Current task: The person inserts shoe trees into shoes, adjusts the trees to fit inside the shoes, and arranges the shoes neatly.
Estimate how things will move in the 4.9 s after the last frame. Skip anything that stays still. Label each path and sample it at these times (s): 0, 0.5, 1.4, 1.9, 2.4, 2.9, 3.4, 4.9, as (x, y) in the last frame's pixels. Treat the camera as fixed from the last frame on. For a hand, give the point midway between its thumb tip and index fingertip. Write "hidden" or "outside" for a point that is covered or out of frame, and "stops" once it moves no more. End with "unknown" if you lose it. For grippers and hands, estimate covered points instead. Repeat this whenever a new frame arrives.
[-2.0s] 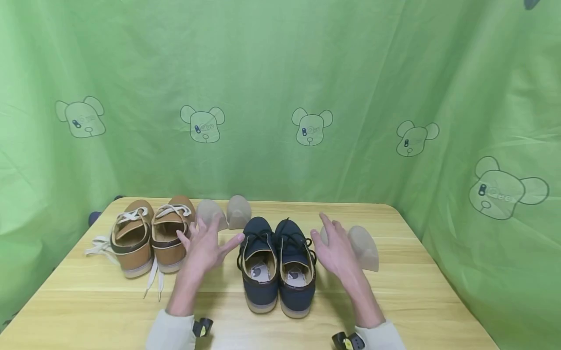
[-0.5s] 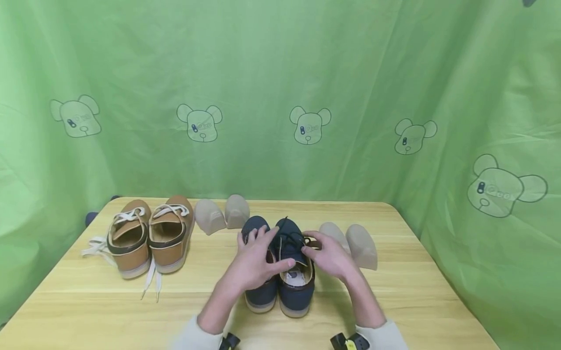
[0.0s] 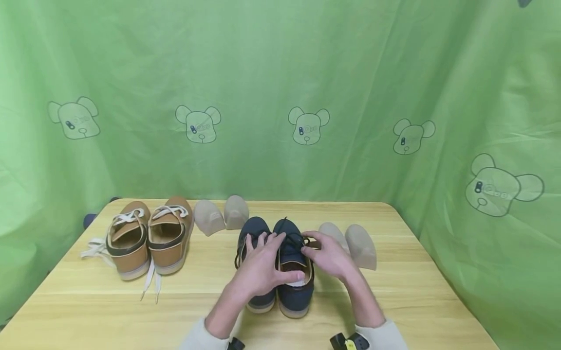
beige shoe tree: (361, 246) (361, 246) (361, 246) (361, 246) (361, 246) (359, 241) (362, 241) (350, 222)
left hand: (307, 250) (306, 241) (308, 237) (300, 229) (292, 225) (296, 229) (298, 231) (308, 260)
right hand: (315, 240) (328, 232) (369, 223) (381, 232) (377, 243) (375, 248) (379, 248) (367, 229)

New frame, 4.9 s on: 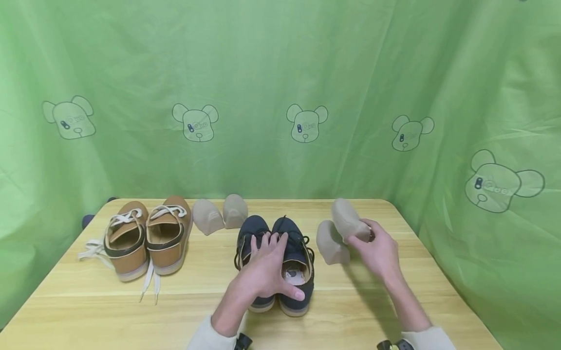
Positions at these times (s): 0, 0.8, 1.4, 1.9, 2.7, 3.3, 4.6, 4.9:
beige shoe tree: (350, 221) (345, 223) (340, 223) (340, 224) (336, 227) (333, 230) (328, 223) (326, 224)
right hand: (367, 226) (362, 228) (359, 228) (358, 229) (355, 232) (352, 234) (350, 223) (350, 221)

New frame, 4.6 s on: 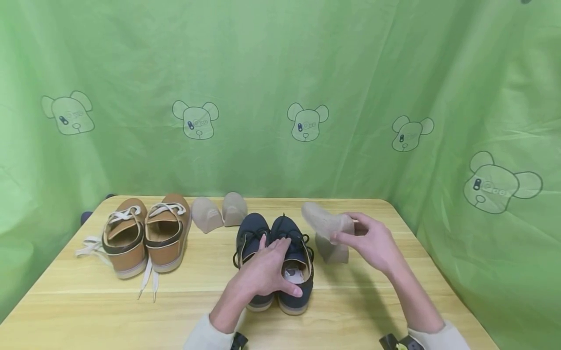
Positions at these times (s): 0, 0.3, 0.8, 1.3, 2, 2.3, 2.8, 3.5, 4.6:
beige shoe tree: (328, 223) (326, 223) (320, 234) (321, 242) (325, 245) (322, 254) (318, 265) (313, 266) (305, 267)
right hand: (350, 223) (350, 220) (344, 230) (346, 239) (352, 242) (350, 249) (344, 258) (335, 259) (323, 263)

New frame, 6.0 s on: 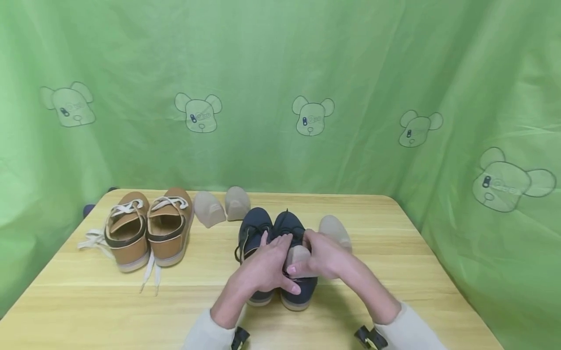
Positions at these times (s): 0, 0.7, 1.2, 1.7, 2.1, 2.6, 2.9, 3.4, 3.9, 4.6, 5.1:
right hand: (310, 260) (314, 252) (315, 243) stops

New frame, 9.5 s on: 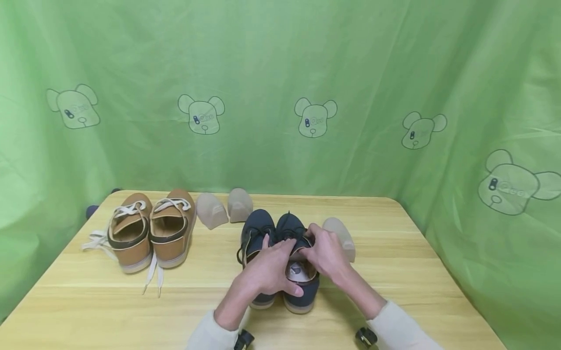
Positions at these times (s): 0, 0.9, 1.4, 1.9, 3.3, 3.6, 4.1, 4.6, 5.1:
beige shoe tree: (340, 234) (340, 234) (340, 234) (340, 234) (340, 234) (336, 238) (338, 238) (338, 226) (330, 219)
right hand: (316, 243) (316, 244) (316, 241) (319, 237) (354, 238) (354, 243) (355, 242) (355, 232) (348, 224)

